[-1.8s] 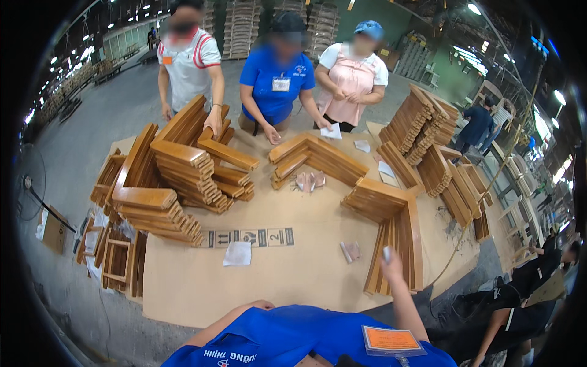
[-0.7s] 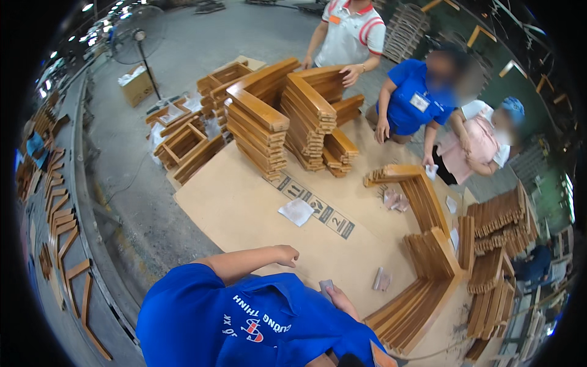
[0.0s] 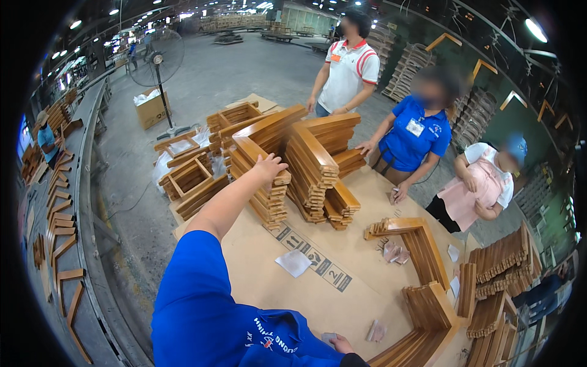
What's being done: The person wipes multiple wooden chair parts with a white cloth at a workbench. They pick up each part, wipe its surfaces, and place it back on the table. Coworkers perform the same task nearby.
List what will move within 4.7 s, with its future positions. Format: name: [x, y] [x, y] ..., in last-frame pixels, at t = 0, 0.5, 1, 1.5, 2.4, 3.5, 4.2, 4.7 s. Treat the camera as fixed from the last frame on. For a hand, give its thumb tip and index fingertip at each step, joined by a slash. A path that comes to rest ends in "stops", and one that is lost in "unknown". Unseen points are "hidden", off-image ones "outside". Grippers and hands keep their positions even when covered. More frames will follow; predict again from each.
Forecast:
L-shaped varnished wooden chair part: [245, 142] [257, 138] [230, 218] [318, 271] [369, 268] [370, 274] [369, 271] [364, 269]
gray-white sanding sheet: [329, 339] [322, 330] [335, 321] [323, 288] [328, 293] [330, 290] [327, 290] [336, 293]
left hand: [267, 191]/[286, 166] [260, 122]/[260, 106] [250, 172]/[259, 147] [391, 244]/[390, 232] [413, 265]/[418, 250] [413, 266]/[417, 250] [411, 266]/[414, 251] [419, 262]/[423, 248]
right hand: [330, 338]/[326, 335] [322, 330]/[319, 326] [337, 319]/[334, 309] [321, 295]/[321, 279] [326, 294]/[329, 282] [324, 295]/[329, 280] [322, 294]/[326, 278] [334, 293]/[337, 279]

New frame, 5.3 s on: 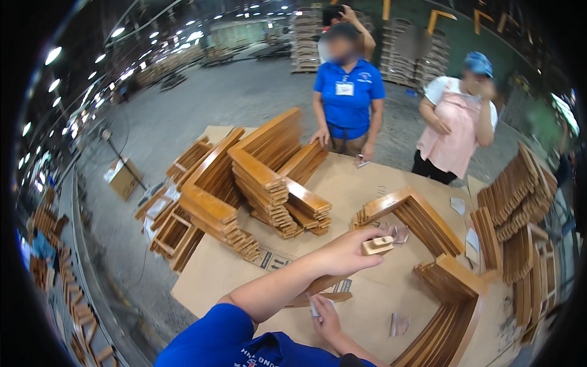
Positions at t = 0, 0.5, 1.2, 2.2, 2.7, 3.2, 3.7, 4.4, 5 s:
L-shaped varnished wooden chair part: [316, 287] [309, 290] [306, 278] [290, 305] [292, 309] [287, 312] [291, 308] [285, 310] [286, 307]
gray-white sanding sheet: [315, 308] [332, 302] [353, 340] [352, 355] [353, 354] [353, 354] [353, 352] [353, 353] [346, 328]
left hand: [379, 261]/[385, 235] [368, 263]/[374, 240] [350, 261]/[359, 225] [318, 300]/[326, 275] [320, 302]/[330, 277] [324, 303]/[333, 278] [323, 298]/[331, 273] [321, 296]/[328, 273] [325, 292]/[327, 256]
right hand: [317, 315]/[314, 299] [331, 310]/[331, 297] [353, 344]/[352, 335] [353, 358]/[351, 353] [354, 357]/[352, 352] [355, 357]/[353, 352] [352, 354]/[352, 351] [353, 355]/[353, 351] [349, 334]/[346, 325]

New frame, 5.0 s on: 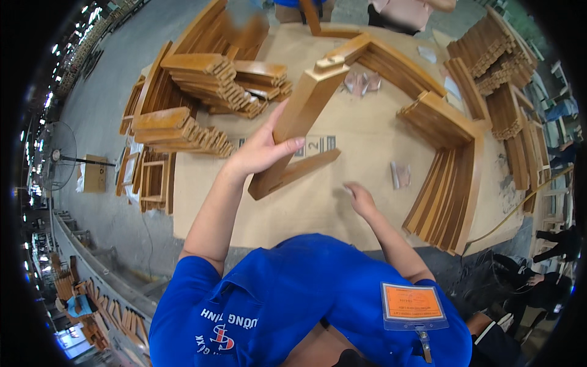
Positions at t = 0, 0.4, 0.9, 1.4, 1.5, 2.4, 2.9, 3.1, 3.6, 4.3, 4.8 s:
L-shaped varnished wooden chair part: [269, 176] [272, 170] [284, 153] [279, 149] [281, 148] [285, 148] [280, 145] [280, 144] [276, 146] [278, 156] [292, 164]
gray-white sanding sheet: [348, 191] [304, 169] [299, 160] [322, 158] [311, 159] [314, 173] [337, 168] [339, 155] [334, 163] [325, 159] [321, 176]
left hand: [304, 140]/[293, 103] [303, 134]/[301, 112] [321, 125]/[319, 102] [324, 114]/[320, 94] [323, 111]/[318, 91] [301, 136]/[297, 118] [297, 138]/[288, 123] [294, 139]/[285, 122] [294, 125]/[292, 111] [320, 123]/[316, 103] [346, 130]/[341, 103]
right hand: [352, 196]/[345, 187] [308, 184]/[296, 170] [302, 174]/[292, 162] [315, 164]/[307, 152] [312, 168]/[304, 155] [312, 176]/[306, 164] [326, 167]/[322, 158] [332, 160]/[329, 153] [319, 164]/[314, 155] [319, 164]/[314, 155] [321, 147]/[311, 151]

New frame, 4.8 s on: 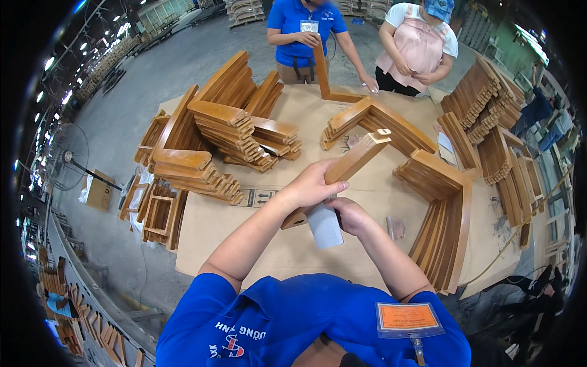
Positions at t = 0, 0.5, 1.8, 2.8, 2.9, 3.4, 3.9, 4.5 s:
L-shaped varnished wooden chair part: [301, 213] [306, 210] [314, 210] [310, 211] [310, 211] [311, 212] [315, 212] [316, 213]
gray-white sanding sheet: [324, 226] [337, 216] [363, 197] [376, 184] [384, 174] [385, 176] [354, 202] [375, 190]
left hand: [346, 185]/[343, 163] [352, 183]/[351, 161] [352, 184]/[355, 159] [348, 189]/[349, 165] [347, 189]/[347, 165] [346, 193]/[348, 169] [350, 193]/[352, 168] [354, 194]/[357, 170]
right hand: [325, 201]/[316, 204] [337, 204]/[326, 202] [363, 183]/[353, 177] [387, 168]/[375, 164] [395, 166]/[382, 159] [397, 163]/[385, 156] [370, 180]/[357, 177] [369, 185]/[361, 181]

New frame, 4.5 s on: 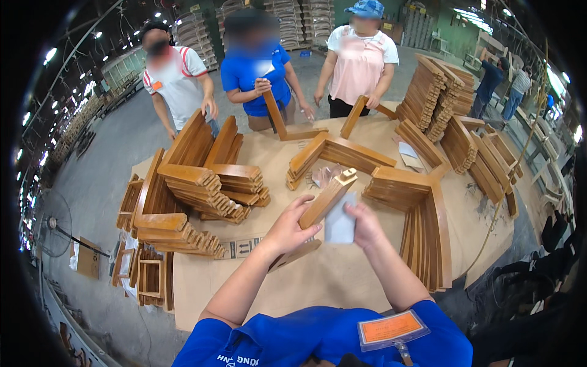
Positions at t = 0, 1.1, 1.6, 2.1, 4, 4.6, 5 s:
L-shaped varnished wooden chair part: [289, 252] [298, 245] [276, 251] [248, 256] [265, 247] [270, 248] [276, 245]
gray-white sanding sheet: [340, 218] [333, 236] [332, 267] [332, 267] [327, 216] [334, 205] [306, 241]
left hand: [319, 227]/[317, 205] [321, 227]/[320, 207] [304, 231]/[300, 211] [270, 231]/[267, 224] [296, 220]/[294, 209] [306, 219]/[301, 208] [309, 219]/[301, 194]
right hand: [333, 216]/[326, 213] [341, 214]/[329, 208] [325, 231]/[322, 224] [347, 258]/[350, 253] [332, 203]/[326, 194] [347, 186]/[330, 186] [316, 218]/[305, 216]

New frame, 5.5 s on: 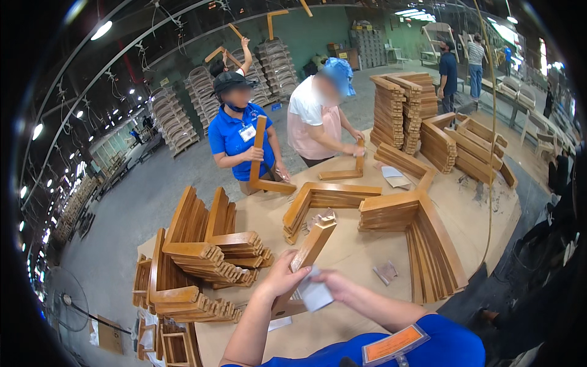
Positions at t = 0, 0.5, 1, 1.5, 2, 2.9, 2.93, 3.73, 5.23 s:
L-shaped varnished wooden chair part: [287, 295] [271, 296] [304, 294] [300, 299] [297, 301] [300, 305] stops
gray-white sanding sheet: [314, 291] [369, 285] [381, 327] [374, 318] [384, 330] [386, 330] [384, 328] [385, 328] [310, 302]
left hand: [310, 268]/[303, 252] [288, 288]/[288, 273] [322, 290]/[322, 282] [315, 296]/[307, 291] [308, 301]/[302, 295] [312, 305]/[305, 299] stops
right hand: [305, 281]/[296, 280] [366, 278]/[359, 277] [374, 328]/[372, 325] [373, 321]/[374, 318] [379, 331]/[383, 327] [384, 332]/[386, 328] [383, 332]/[386, 328] [383, 331]/[386, 328] [318, 306]/[306, 296]

